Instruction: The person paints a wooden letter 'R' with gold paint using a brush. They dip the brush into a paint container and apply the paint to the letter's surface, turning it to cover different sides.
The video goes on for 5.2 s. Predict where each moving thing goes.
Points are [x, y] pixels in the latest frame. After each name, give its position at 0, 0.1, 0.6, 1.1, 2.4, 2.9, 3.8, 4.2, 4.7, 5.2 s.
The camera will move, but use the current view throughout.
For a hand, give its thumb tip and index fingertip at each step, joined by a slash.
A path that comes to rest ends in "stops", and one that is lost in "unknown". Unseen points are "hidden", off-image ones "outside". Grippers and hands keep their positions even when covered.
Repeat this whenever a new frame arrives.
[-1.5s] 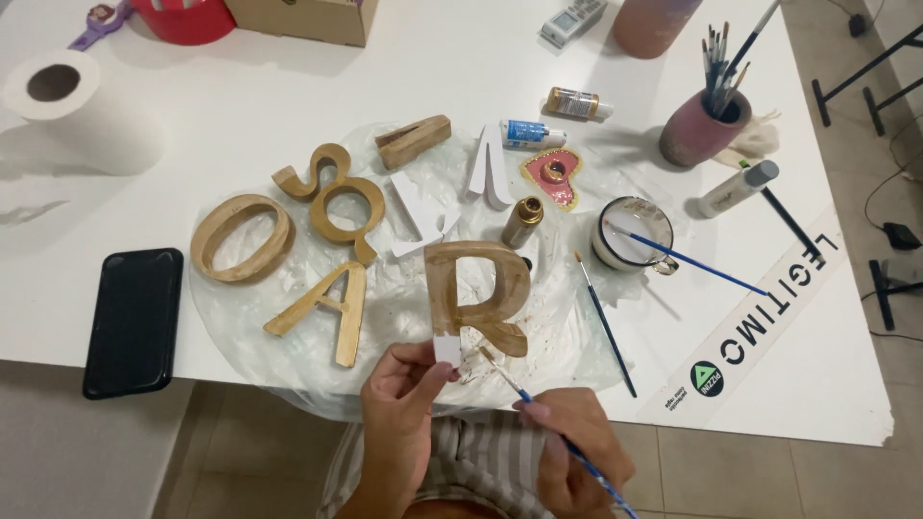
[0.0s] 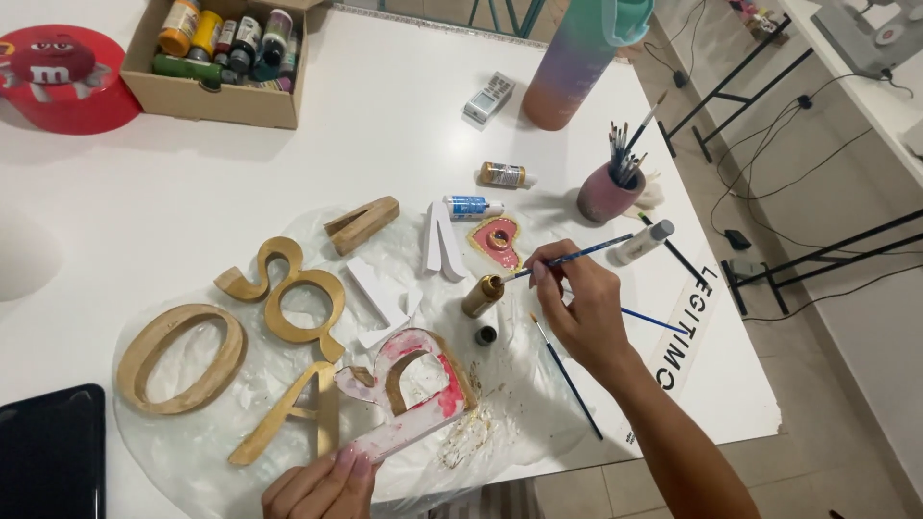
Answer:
wooden letter R: [415, 396] [413, 393] [415, 385] [440, 368] [447, 404] [438, 406] [439, 396] stops
blue paintbrush with paint-stained handle: [570, 257] [560, 257] [598, 263] [604, 452] [597, 507] [559, 503] [530, 462] [523, 468] [632, 406] [526, 466]
left hand: [365, 451]/[364, 463] [364, 449]/[363, 463] [378, 443]/[372, 448] [413, 426]/[401, 421] [423, 451]/[400, 446] [422, 460]/[395, 454] [420, 465]/[412, 471] [416, 461]/[408, 469] stops
right hand: [540, 263]/[530, 267] [532, 264]/[525, 268] [574, 264]/[557, 263] [568, 437]/[559, 424] [561, 496]/[560, 485] [523, 486]/[523, 473] [551, 467]/[551, 498] [528, 479]/[535, 497] [581, 395]/[578, 404] [544, 459]/[537, 497]

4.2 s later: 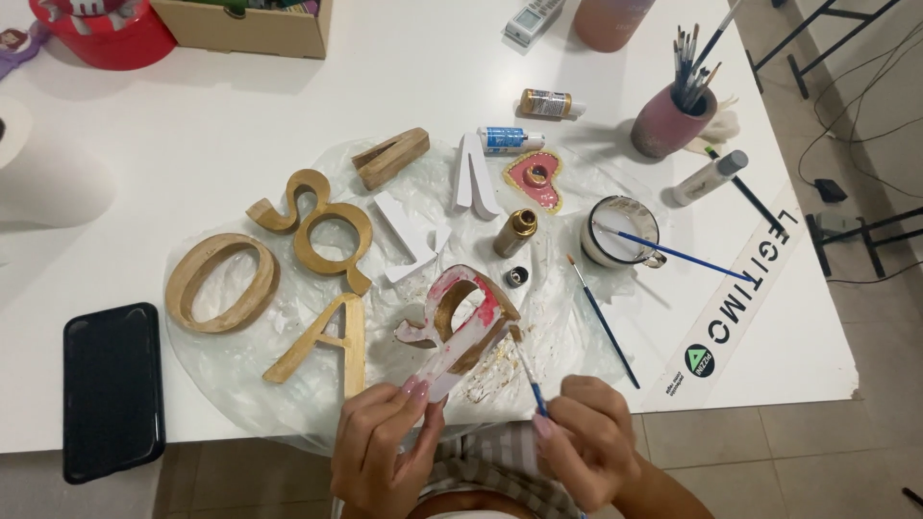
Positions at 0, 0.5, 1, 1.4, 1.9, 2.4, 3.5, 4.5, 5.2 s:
blue paintbrush with paint-stained handle: [541, 404] [667, 345] [543, 402] [504, 404] [487, 408] [623, 362] [696, 294] [671, 365] [659, 371]
right hand: [545, 415]/[551, 433] [609, 331]/[604, 340] [564, 396]/[552, 433] [512, 403]/[510, 430] [500, 421]/[496, 445] [560, 363]/[550, 370] [639, 292]/[627, 303] [613, 347]/[611, 346] [598, 349]/[589, 347]

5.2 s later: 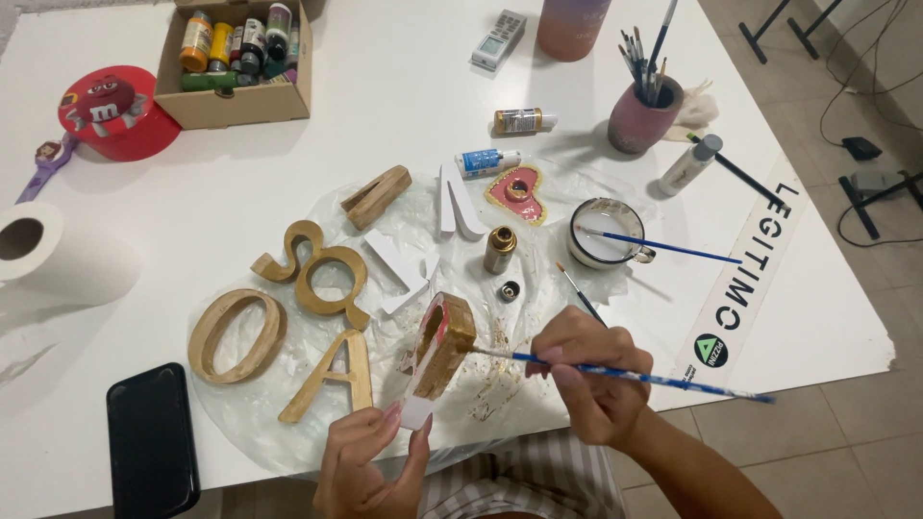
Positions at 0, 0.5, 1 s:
right hand: [561, 358]/[551, 357] [554, 355]/[546, 359] [555, 369]/[554, 380]

